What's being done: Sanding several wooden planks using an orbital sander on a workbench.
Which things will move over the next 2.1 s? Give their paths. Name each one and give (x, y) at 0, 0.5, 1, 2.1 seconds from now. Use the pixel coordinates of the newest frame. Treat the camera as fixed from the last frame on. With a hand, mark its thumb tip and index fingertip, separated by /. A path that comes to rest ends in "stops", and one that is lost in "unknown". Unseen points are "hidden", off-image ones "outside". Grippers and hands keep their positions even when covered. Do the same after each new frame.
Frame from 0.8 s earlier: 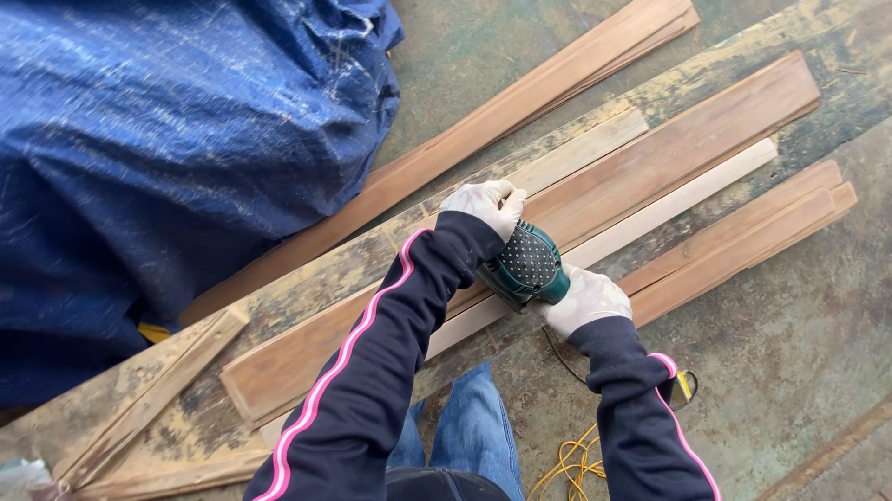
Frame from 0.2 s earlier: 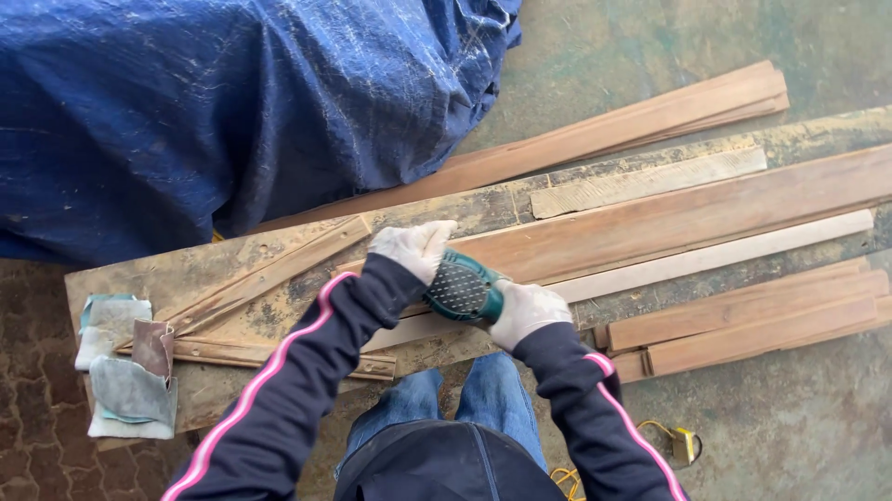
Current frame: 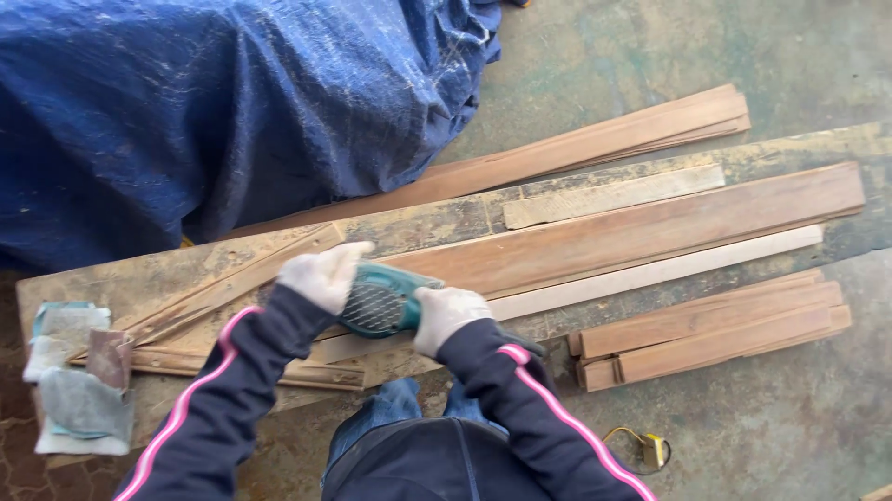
teal orbital sander: (378, 302) (538, 297) (629, 268) (457, 300)
left hand: (356, 259)/(370, 246) (499, 253)/(497, 266) (591, 236)/(580, 243) (398, 271)/(402, 277)
right hand: (427, 327)/(426, 310) (562, 313)/(562, 288) (649, 282)/(650, 252) (487, 315)/(486, 282)

